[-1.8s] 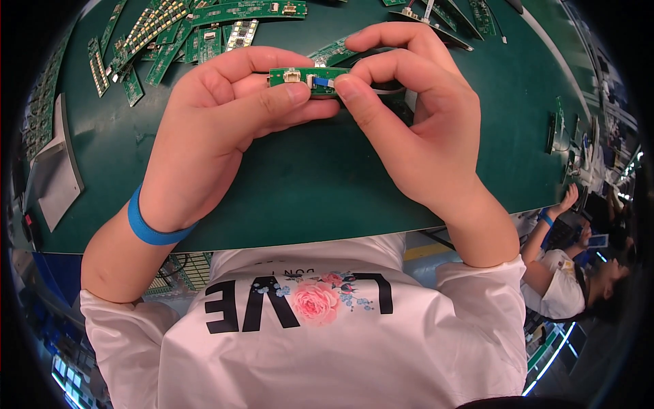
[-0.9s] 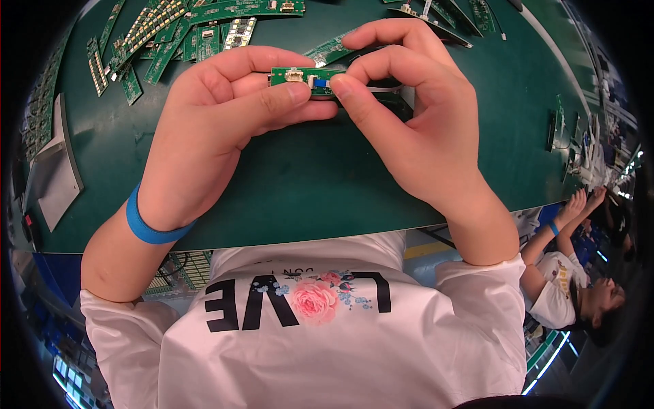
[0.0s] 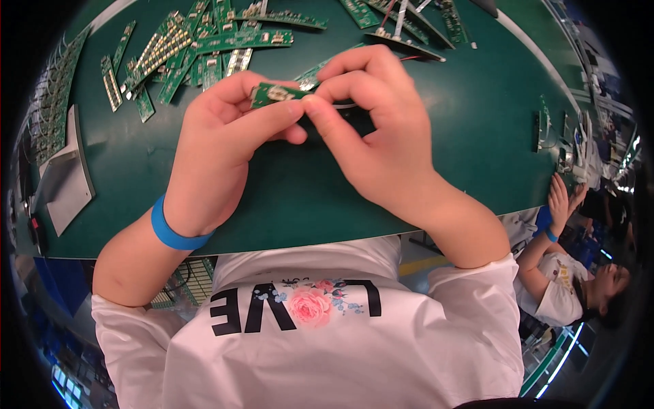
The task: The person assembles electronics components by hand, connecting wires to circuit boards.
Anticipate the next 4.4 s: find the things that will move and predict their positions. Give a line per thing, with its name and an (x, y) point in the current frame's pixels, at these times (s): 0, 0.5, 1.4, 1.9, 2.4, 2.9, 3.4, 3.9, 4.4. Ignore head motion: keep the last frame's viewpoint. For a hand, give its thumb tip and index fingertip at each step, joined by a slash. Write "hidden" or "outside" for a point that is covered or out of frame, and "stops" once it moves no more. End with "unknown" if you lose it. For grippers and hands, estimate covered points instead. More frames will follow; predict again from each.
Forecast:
green LED circuit strip: (288, 97) (273, 79) (235, 52) (261, 85) (275, 99) (297, 103) (526, 107) (527, 101) (527, 101)
green circuit board with ribbon cable and wires: (353, 118) (349, 128) (312, 152) (321, 147) (438, 143) (496, 147) (525, 151) stops
green LED circuit strip: (241, 41) (241, 41) (241, 41) (241, 41) (241, 41) (241, 41) (245, 37) (323, 71) (289, 91)
left hand: (287, 106)/(294, 94) (260, 88)/(260, 63) (249, 70)/(248, 31) (269, 105)/(270, 34) (276, 125)/(288, 54) (300, 132)/(310, 62) (218, 56)/(219, 28) (260, 105)/(283, 87) (272, 118)/(256, 35)
right hand: (314, 110)/(322, 109) (356, 52)/(354, 86) (277, 102)/(288, 41) (287, 95)/(304, 81) (310, 114)/(311, 90) (317, 110)/(326, 103) (544, 103)/(547, 106) (373, 63)/(314, 63) (309, 114)/(297, 69)

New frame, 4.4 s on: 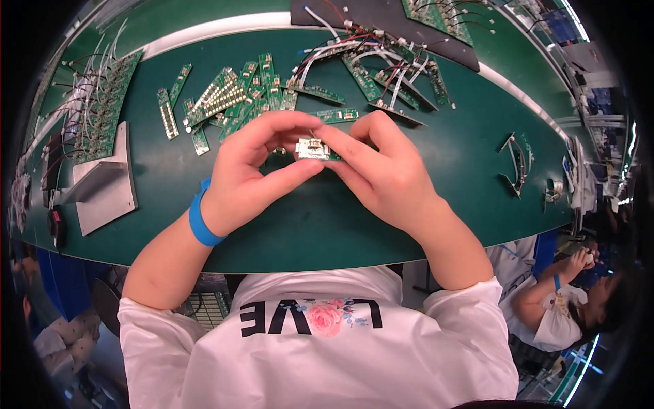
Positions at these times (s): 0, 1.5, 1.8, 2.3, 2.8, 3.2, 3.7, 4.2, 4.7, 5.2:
green LED circuit strip: (322, 150) (351, 198) (333, 191) (340, 174) (329, 137) (326, 156) stops
green circuit board with ribbon cable and wires: hidden (398, 95) (381, 85) (408, 93) (369, 140) (371, 151) stops
left hand: (312, 167)/(305, 111) (334, 212)/(338, 195) (315, 206)/(321, 194) (313, 192)/(321, 181) (304, 156)/(313, 134) (308, 163)/(318, 145) stops
right hand: (333, 167)/(328, 136) (410, 111)/(403, 94) (359, 123)/(346, 114) (365, 131)/(374, 126) (357, 154)/(362, 152) (352, 156)/(356, 156) (349, 154)/(353, 156) stops

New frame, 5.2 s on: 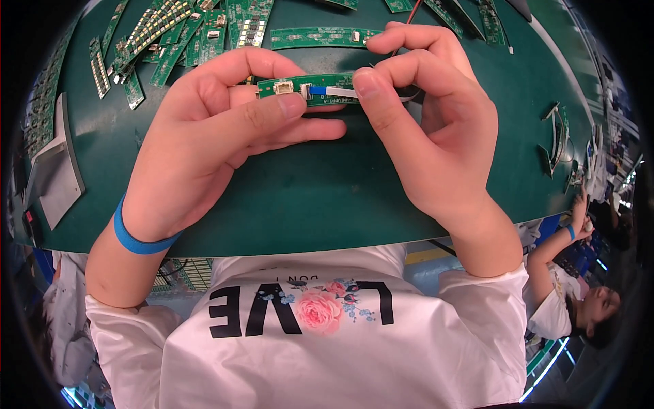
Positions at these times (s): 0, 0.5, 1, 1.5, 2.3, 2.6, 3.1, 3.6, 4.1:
green LED circuit strip: (323, 89) (322, 89) (322, 91) (322, 92) (323, 92) (313, 90) (319, 95) (256, 47) (300, 68)
green circuit board with ribbon cable and wires: (405, 95) (404, 95) (404, 96) (403, 98) (403, 100) (392, 108) (403, 120) (342, 117) (342, 153)
left hand: (282, 97)/(306, 69) (282, 98)/(306, 71) (283, 100)/(307, 73) (286, 99)/(309, 72) (287, 99)/(311, 72) (300, 88)/(310, 72) (301, 101)/(299, 72) (233, 45)/(209, 25) (283, 102)/(301, 33)
right hand: (356, 88)/(362, 90) (354, 90)/(362, 87) (356, 93)/(360, 90) (360, 91)/(364, 88) (355, 92)/(359, 90) (347, 94)/(354, 92) outside/(401, 12) (374, 71)/outside (326, 85)/(339, 66)

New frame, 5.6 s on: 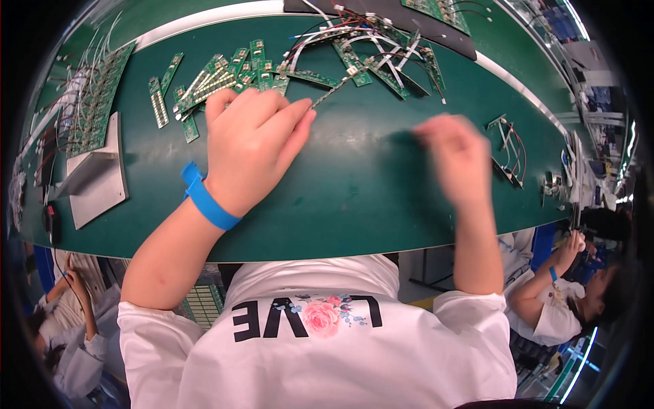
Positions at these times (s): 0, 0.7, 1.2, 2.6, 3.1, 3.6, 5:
green LED circuit strip: (327, 94) (341, 163) (341, 162) (325, 137) (317, 130) (304, 102) (318, 131)
green circuit board with ribbon cable and wires: (412, 84) (412, 84) (413, 80) (411, 172) (380, 142) (409, 136) (380, 163)
green circuit board with ribbon cable and wires: (386, 78) (386, 78) (386, 78) (386, 78) (360, 98) (383, 108) hidden
left hand: (302, 121)/(300, 112) (308, 178)/(325, 162) (312, 191)/(316, 173) (305, 159)/(308, 141) (300, 157)/(305, 138) (289, 132)/(292, 112) (298, 141)/(306, 123)
right hand: (428, 129)/(427, 127) (349, 153)/(362, 179) (389, 80)/(406, 82) (388, 125)/(391, 126) (372, 99)/(366, 99) (415, 102)/(412, 95) (360, 132)/(360, 115)

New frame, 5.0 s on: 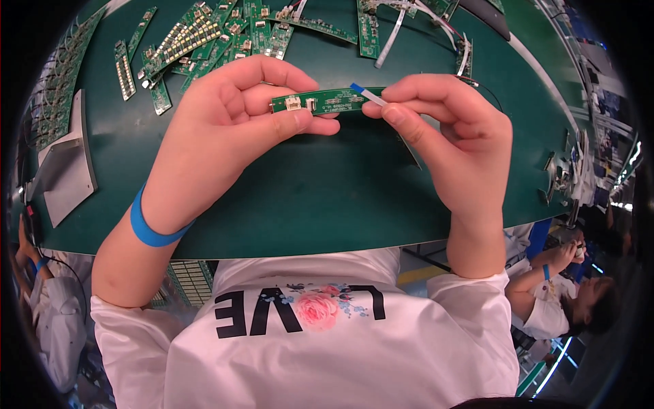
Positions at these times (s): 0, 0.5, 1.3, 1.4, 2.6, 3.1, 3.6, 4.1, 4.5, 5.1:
green LED circuit strip: (329, 100) (321, 104) (324, 106) (323, 105) (312, 98) (296, 87) (300, 97) (309, 112) (269, 64) (290, 77)
green circuit board with ribbon cable and wires: (411, 150) (401, 138) (403, 130) (404, 130) (383, 133) (377, 140) (341, 124) (335, 144) (278, 102) (314, 117)
right hand: (390, 108)/(391, 85) (361, 119)/(364, 116) (361, 117)/(361, 109) (362, 117)/(361, 109) (348, 112)/(350, 108) (437, 42)/(423, 35) (389, 39)/(341, 58) (416, 14)/(326, 79) (301, 122)/(307, 73) (327, 109)/(334, 94)

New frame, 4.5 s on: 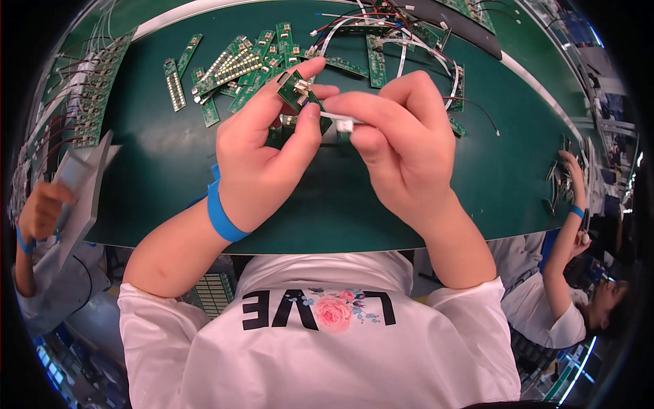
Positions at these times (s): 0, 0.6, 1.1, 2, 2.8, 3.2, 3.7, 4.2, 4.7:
green LED circuit strip: (298, 94) (316, 106) (323, 113) (410, 141) (543, 135) stops
green circuit board with ribbon cable and wires: (307, 127) (337, 141) hidden hidden (547, 158) stops
green LED circuit strip: (309, 87) (309, 87) (309, 87) (309, 87) (309, 87) (304, 84) (335, 118) (360, 143) (356, 190)
left hand: (313, 112)/(319, 65) (319, 125)/(343, 68) (326, 136)/(352, 80) (367, 178)/(388, 105) (100, 138)/(93, 130) (292, 104)/(285, 78) (318, 126)/(314, 90) (321, 140)/(326, 113) (323, 210)/(332, 195)
right hand: (338, 133)/(340, 103) (352, 129)/(358, 117) (367, 148)/(363, 128) (415, 141)/(412, 141) (512, 105)/(526, 97) (325, 116)/(340, 87) (331, 106)/(334, 85) (350, 165)/(351, 128) (363, 193)/(365, 151)

